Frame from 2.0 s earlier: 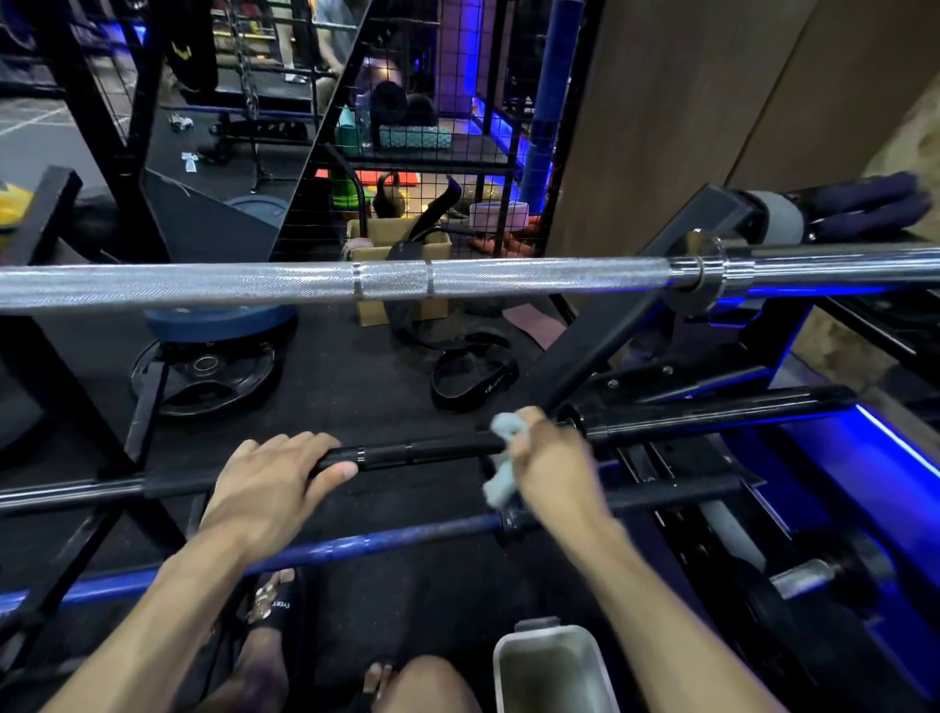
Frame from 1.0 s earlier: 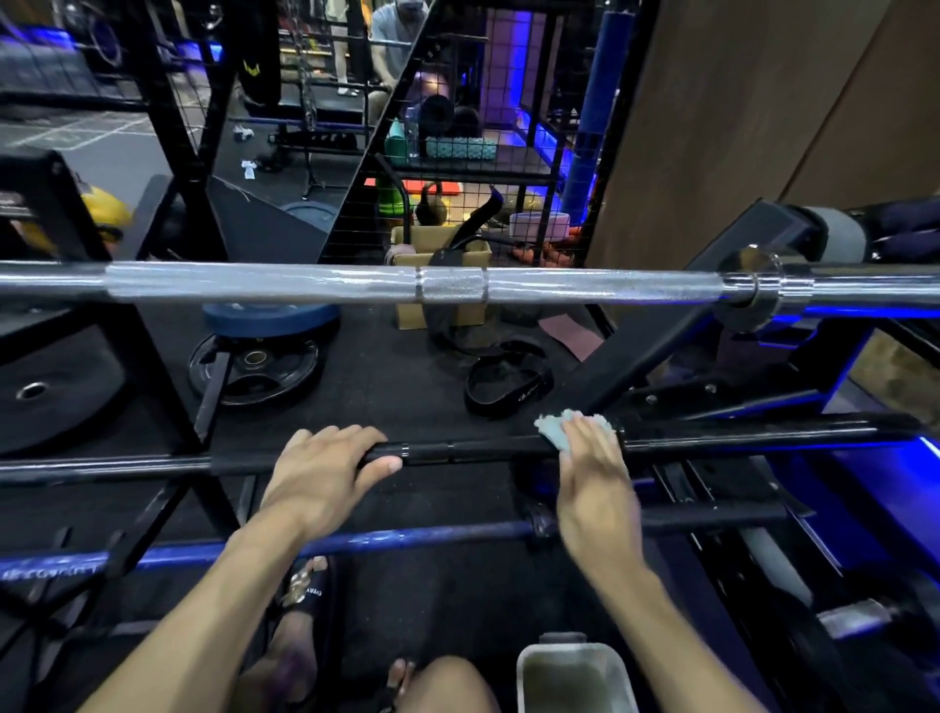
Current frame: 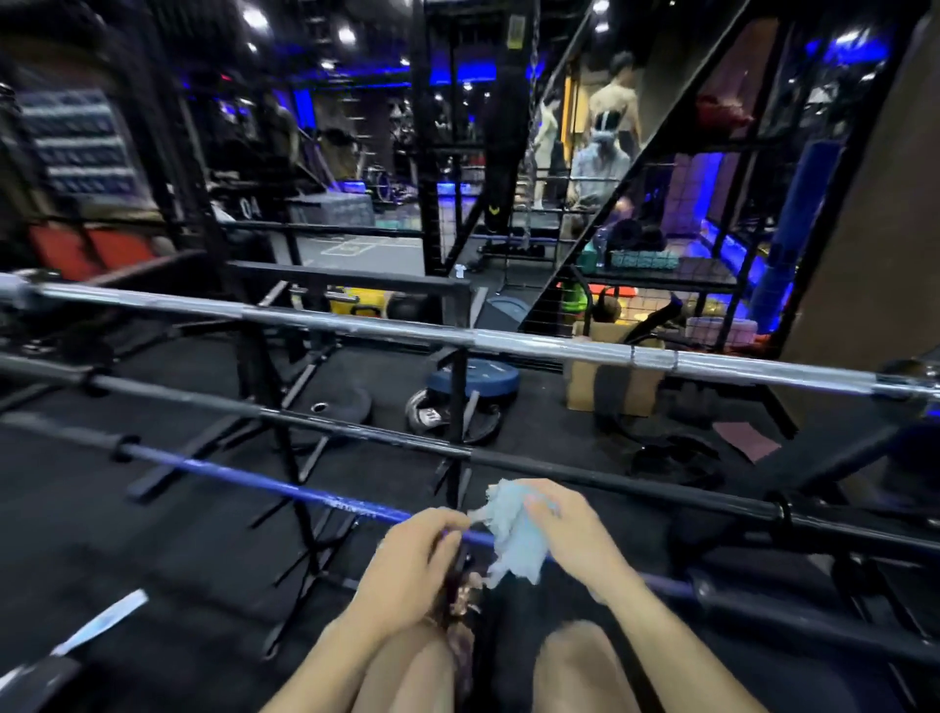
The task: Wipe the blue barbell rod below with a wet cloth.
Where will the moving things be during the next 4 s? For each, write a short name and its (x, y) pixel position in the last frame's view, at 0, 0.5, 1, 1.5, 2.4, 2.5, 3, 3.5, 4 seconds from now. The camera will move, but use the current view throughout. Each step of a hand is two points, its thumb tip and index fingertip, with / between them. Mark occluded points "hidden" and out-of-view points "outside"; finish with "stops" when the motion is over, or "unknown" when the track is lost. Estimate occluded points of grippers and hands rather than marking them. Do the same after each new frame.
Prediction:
light blue cloth: (514, 529) (443, 583) (348, 559) (333, 496) (177, 548) (198, 540) (260, 506) (347, 506) (360, 502)
left hand: (456, 531)/(471, 526) (399, 552)/(405, 534) (311, 529)/(309, 526) (278, 487)/(288, 482) (163, 478)/(136, 502) (175, 474)/(159, 495) (280, 484)/(270, 483) (354, 449)/(345, 452) (364, 441)/(377, 462)
right hand: (531, 501)/(508, 492) (426, 535)/(413, 509) (336, 532)/(332, 554) (334, 472)/(325, 474) (206, 511)/(190, 521) (228, 520)/(216, 514) (278, 501)/(288, 487) (348, 483)/(351, 486) (368, 469)/(364, 469)

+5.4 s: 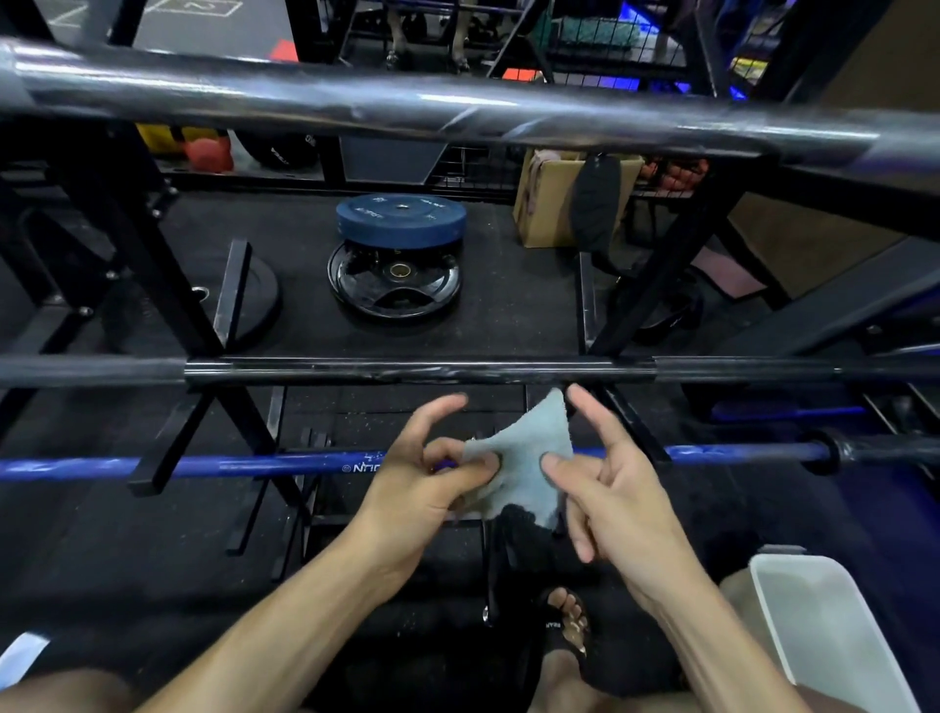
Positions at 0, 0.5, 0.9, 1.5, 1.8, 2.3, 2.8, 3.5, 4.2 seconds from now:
light blue cloth: (524, 460) (559, 411) (543, 364) (424, 372) (528, 363) (495, 360) (446, 362) (478, 355) (378, 362)
left hand: (496, 459)/(475, 400) (536, 406)/(524, 391) (431, 334)/(440, 323) (341, 356)/(350, 344) (320, 349)/(329, 333) (293, 378)/(300, 355) (231, 383)/(256, 344) (202, 407)/(242, 342) (192, 399)/(227, 329)
right hand: (549, 458)/(565, 393) (582, 387)/(581, 382) (566, 343)/(573, 296) (476, 417)/(437, 342) (552, 419)/(535, 338) (490, 364)/(493, 330) (427, 380)/(429, 320) (476, 377)/(500, 331) (383, 378)/(366, 340)

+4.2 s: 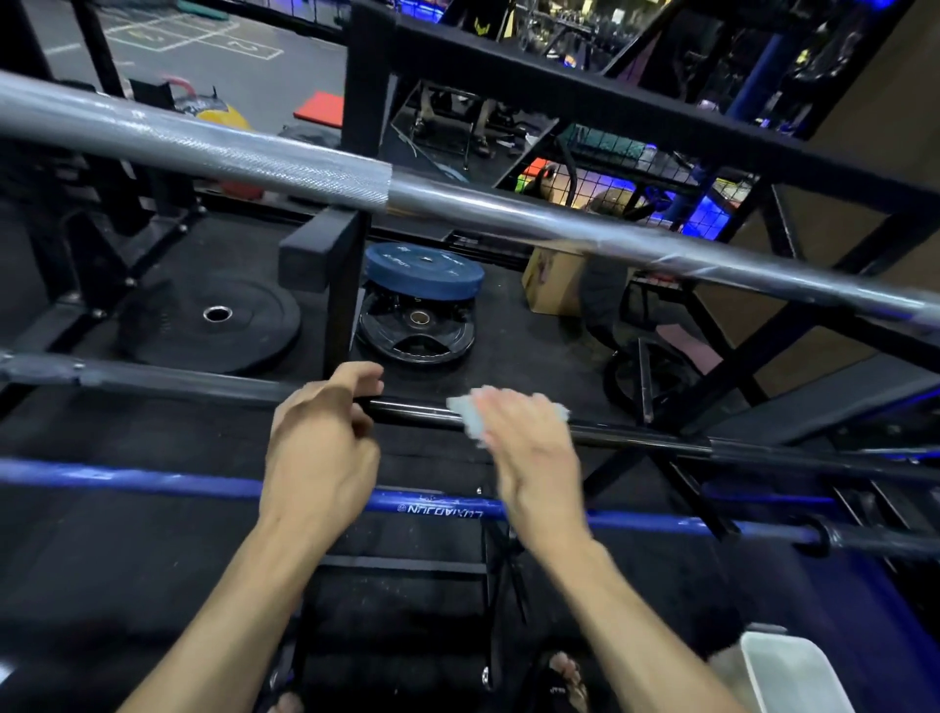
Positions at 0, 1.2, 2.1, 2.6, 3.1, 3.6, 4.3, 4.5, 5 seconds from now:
light blue cloth: (485, 413) (466, 416) (493, 422) (541, 413) (535, 427) (670, 474) outside (902, 263) (729, 232)
left hand: (336, 429)/(371, 370) (295, 427)/(308, 354) (309, 433)/(351, 386) (312, 436)/(359, 373) (318, 442)/(367, 387) (393, 434)/(457, 395) (523, 220)/(540, 161) (494, 193)/(511, 136) (428, 177)/(442, 132)
right hand: (488, 428)/(476, 393) (471, 417)/(463, 398) (521, 442)/(501, 401) (566, 402)/(555, 434) (561, 458)/(553, 395) (708, 440)/(657, 469) outside outside/(939, 289) (794, 208)/(760, 252)

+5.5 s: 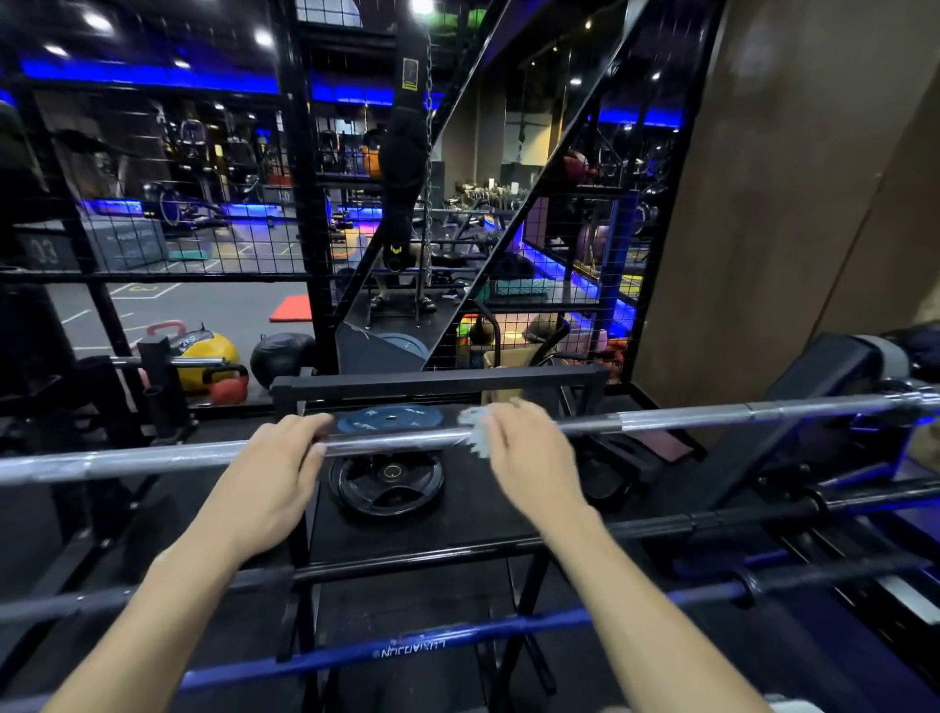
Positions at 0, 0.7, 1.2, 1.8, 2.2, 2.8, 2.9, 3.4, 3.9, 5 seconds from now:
light blue cloth: (477, 429) (559, 424) (543, 423) (463, 433) (449, 435) (461, 432) (391, 438) (497, 433) (457, 437) (316, 450)
left hand: (317, 444)/(325, 418) (315, 444)/(323, 418) (311, 445)/(319, 417) (313, 445)/(322, 413) (309, 446)/(321, 406) (308, 441)/(319, 405) (302, 442)/(314, 402) (281, 448)/(305, 400) (253, 466)/(274, 394) (250, 469)/(260, 402)
right hand: (496, 419)/(485, 436) (584, 442)/(581, 426) (561, 442)/(561, 425) (475, 451)/(478, 441) (430, 467)/(417, 420) (437, 450)/(431, 415) (370, 455)/(363, 416) (480, 452)/(479, 411) (451, 483)/(426, 424) (349, 478)/(316, 435)

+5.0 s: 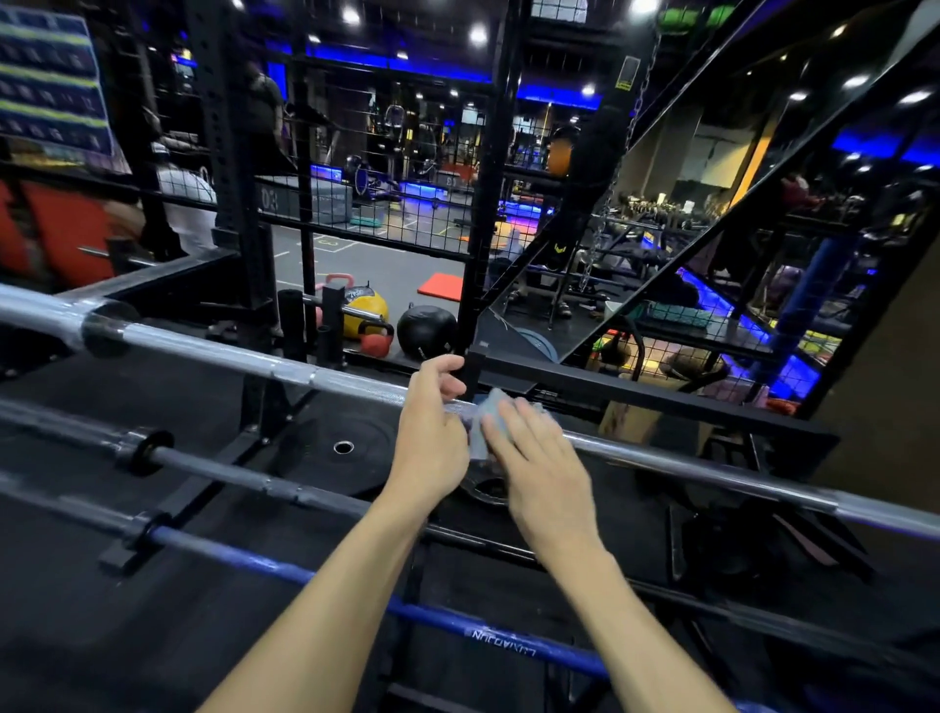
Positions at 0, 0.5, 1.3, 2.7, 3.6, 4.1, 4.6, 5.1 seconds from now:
light blue cloth: (491, 423) (678, 463) (519, 424) (287, 492) (304, 368) (320, 382) (319, 364) (311, 372)
left hand: (439, 422)/(461, 364) (443, 422)/(465, 363) (456, 420)/(471, 362) (118, 456)/(131, 447) (289, 379)/(280, 365) (280, 378)/(267, 363) (290, 378)/(283, 362) (287, 378)/(283, 365)
right hand: (512, 461)/(495, 409) (702, 455)/(698, 469) (534, 448)/(527, 403) (279, 482)/(293, 464) (311, 360)/(317, 375) (321, 363)/(334, 384) (331, 355)/(329, 375) (309, 382)/(309, 362)

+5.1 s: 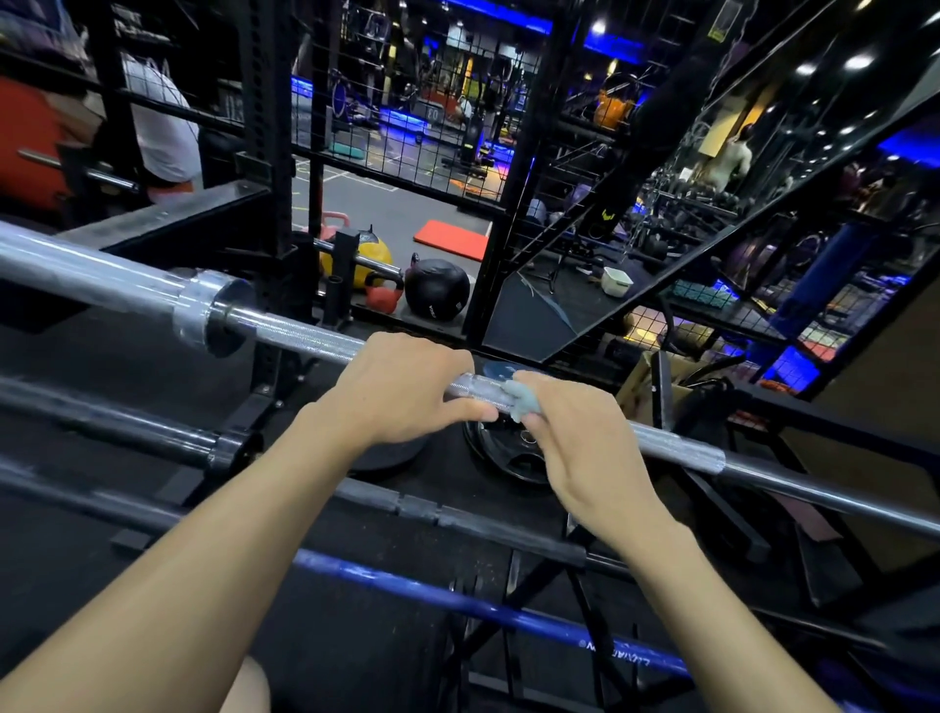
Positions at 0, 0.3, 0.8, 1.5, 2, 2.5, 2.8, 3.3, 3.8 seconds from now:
light blue cloth: (523, 398) (543, 413) (519, 389) (520, 374) (637, 370) (518, 393) (511, 385) (498, 382) (490, 373)
left hand: (496, 405)/(462, 377) (500, 405)/(463, 372) (498, 405)/(461, 374) (500, 405)/(464, 376) (501, 405)/(471, 368) (498, 405)/(461, 372) (499, 409)/(458, 375) (496, 405)/(451, 379) (496, 406)/(443, 382)
right hand: (529, 413)/(513, 382) (556, 417)/(552, 373) (527, 364)/(536, 395) (538, 380)/(534, 391) (676, 341)/(620, 363) (523, 381)/(529, 395) (524, 380)/(523, 395) (505, 379)/(502, 388) (496, 375)/(510, 399)

